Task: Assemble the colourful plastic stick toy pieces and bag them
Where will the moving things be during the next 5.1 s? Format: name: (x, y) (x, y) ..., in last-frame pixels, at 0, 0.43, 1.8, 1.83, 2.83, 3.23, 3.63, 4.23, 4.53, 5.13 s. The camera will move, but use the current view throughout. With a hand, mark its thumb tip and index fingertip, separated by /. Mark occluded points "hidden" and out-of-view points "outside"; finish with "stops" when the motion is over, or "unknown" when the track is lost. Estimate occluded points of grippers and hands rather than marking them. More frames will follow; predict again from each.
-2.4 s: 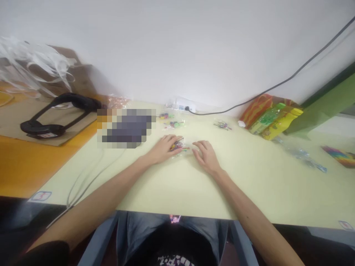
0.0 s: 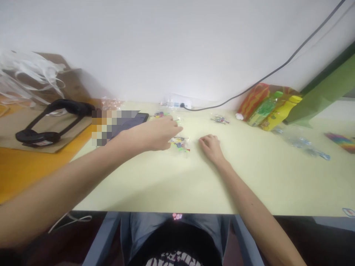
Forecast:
white plastic arrow spinner: hidden (192, 142) hidden hidden hidden hidden (187, 148) (192, 150) stops
right hand: (200, 140)/(199, 143) (199, 140)/(196, 141) (183, 161)/(181, 150) (183, 161)/(181, 150) (183, 162)/(181, 151) (184, 162)/(184, 154) (187, 159)/(186, 145) (196, 152)/(194, 151) stops

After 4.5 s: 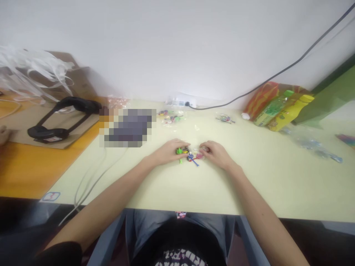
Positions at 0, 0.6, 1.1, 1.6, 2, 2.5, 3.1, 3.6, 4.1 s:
left hand: (188, 156)/(192, 147) (188, 153)/(191, 147) (187, 151)/(189, 148) stops

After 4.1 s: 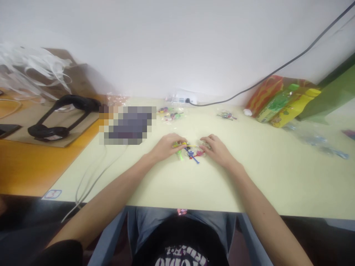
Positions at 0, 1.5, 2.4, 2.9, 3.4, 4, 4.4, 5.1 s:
yellow plastic arrow stick: (181, 144) (181, 143) (182, 139) (186, 137) (181, 134) (175, 131) (177, 132) (180, 134)
yellow plastic round base: hidden hidden hidden (186, 139) (182, 136) (178, 132) (179, 134) (179, 137)
green plastic arrow stick: (180, 154) (180, 154) (180, 154) (180, 154) (180, 145) (185, 151) stops
blue plastic arrow stick: (192, 156) (192, 156) (192, 156) (192, 156) (187, 149) hidden hidden hidden
left hand: (187, 146)/(188, 143) (186, 146)/(187, 142) (185, 142)/(186, 137) (187, 141)/(187, 135) (179, 126)/(176, 127) (181, 136)/(178, 131) (182, 138)/(180, 135) (184, 138)/(181, 137)
right hand: (201, 146)/(199, 142) (201, 147)/(200, 142) (204, 140)/(202, 137) (191, 149)/(189, 141) (182, 159)/(177, 152) (184, 146)/(184, 142) (182, 139)/(181, 137) (191, 137)/(191, 143)

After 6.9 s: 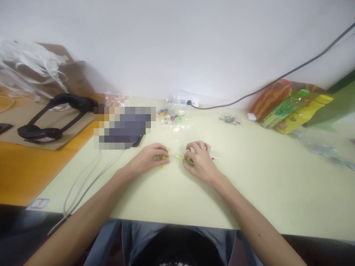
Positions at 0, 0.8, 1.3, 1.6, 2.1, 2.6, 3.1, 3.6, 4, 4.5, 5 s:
green plastic arrow stick: (187, 160) (190, 150) (184, 153) (184, 154) (180, 150) (182, 153) (182, 152) (206, 144) (182, 160) (178, 165) (178, 165)
green plastic round base: (190, 160) (191, 151) (184, 155) (182, 151) (178, 149) (181, 153) (181, 155) (171, 142) (173, 158) stops
black plastic arrow stick: (195, 166) (195, 166) (195, 166) (195, 166) (195, 166) (195, 166) (195, 166) (195, 166) (195, 166) (195, 166) (190, 159)
left hand: (170, 162)/(169, 159) (188, 156)/(186, 147) (187, 161)/(182, 151) (181, 154)/(182, 148) (179, 152)/(179, 146) (183, 157)/(183, 152) (182, 157)/(180, 156) (170, 144)/(171, 144) (172, 161)/(173, 159) (177, 160)/(181, 150) (181, 154)/(186, 146)
right hand: (185, 159)/(186, 162) (191, 146)/(190, 149) (187, 150)/(187, 152) (186, 152)/(187, 150) (184, 155)/(183, 155) (186, 157)/(184, 159) (184, 159)/(185, 163) (204, 147)/(205, 152) (182, 162)/(182, 164) (196, 151)/(198, 151) (190, 157)/(190, 156)

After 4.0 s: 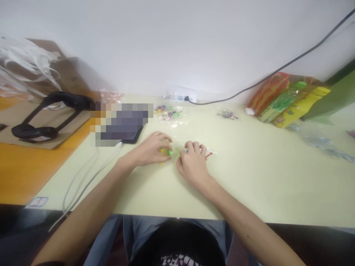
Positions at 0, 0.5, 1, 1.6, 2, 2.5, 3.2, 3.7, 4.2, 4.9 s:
black plastic arrow stick: (193, 161) (193, 161) (188, 155) (182, 148) (181, 145) (172, 139) (176, 142) (180, 143) (181, 142) (191, 143)
black plastic round base: (190, 153) (190, 153) (189, 153) (182, 147) (181, 145) (171, 138) (175, 141) (181, 146) stops
left hand: (170, 157)/(171, 155) (175, 155)/(179, 146) (179, 149)/(183, 141) (180, 150)/(184, 136) (180, 150)/(187, 139) (172, 142)/(178, 132) (176, 145)/(181, 136) (184, 152)/(177, 143) (183, 151)/(181, 146) (184, 151)/(185, 146)
right hand: (180, 157)/(181, 159) (194, 146)/(195, 146) (188, 153)/(188, 152) (186, 144)/(185, 140) (184, 144)/(183, 141) (190, 155)/(190, 157) (198, 147)/(198, 148) (186, 151)/(186, 155) (186, 150)/(188, 158) (196, 150)/(197, 157)

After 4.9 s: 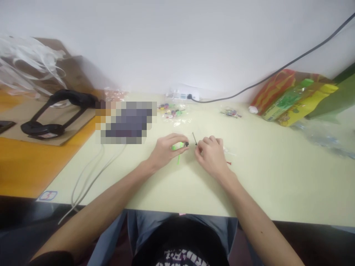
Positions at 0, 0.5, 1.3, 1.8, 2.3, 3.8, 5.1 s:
black plastic arrow stick: (195, 140) (189, 152) (188, 152) (188, 152) (188, 152) (188, 152) hidden
black plastic round base: (187, 144) (185, 149) (182, 149) (180, 150) (180, 150) hidden hidden
blue plastic arrow stick: hidden hidden (213, 155) (205, 144) (188, 143) (196, 154) (196, 161)
blue plastic round base: hidden hidden (213, 154) (206, 144) (187, 145) (192, 153) hidden
red plastic arrow spinner: (227, 163) (227, 163) (227, 163) (227, 163) (227, 163) hidden (199, 152)
left hand: (188, 147)/(189, 142) (187, 153)/(188, 150) (185, 154)/(186, 148) (189, 151)/(194, 139) (188, 151)/(189, 146) (194, 156)/(197, 153) (200, 157)/(204, 154)
right hand: (199, 147)/(201, 154) (193, 150)/(197, 159) (212, 157)/(213, 155) (205, 147)/(205, 146) (188, 154)/(191, 147) (203, 153)/(206, 159) (199, 159)/(203, 157)

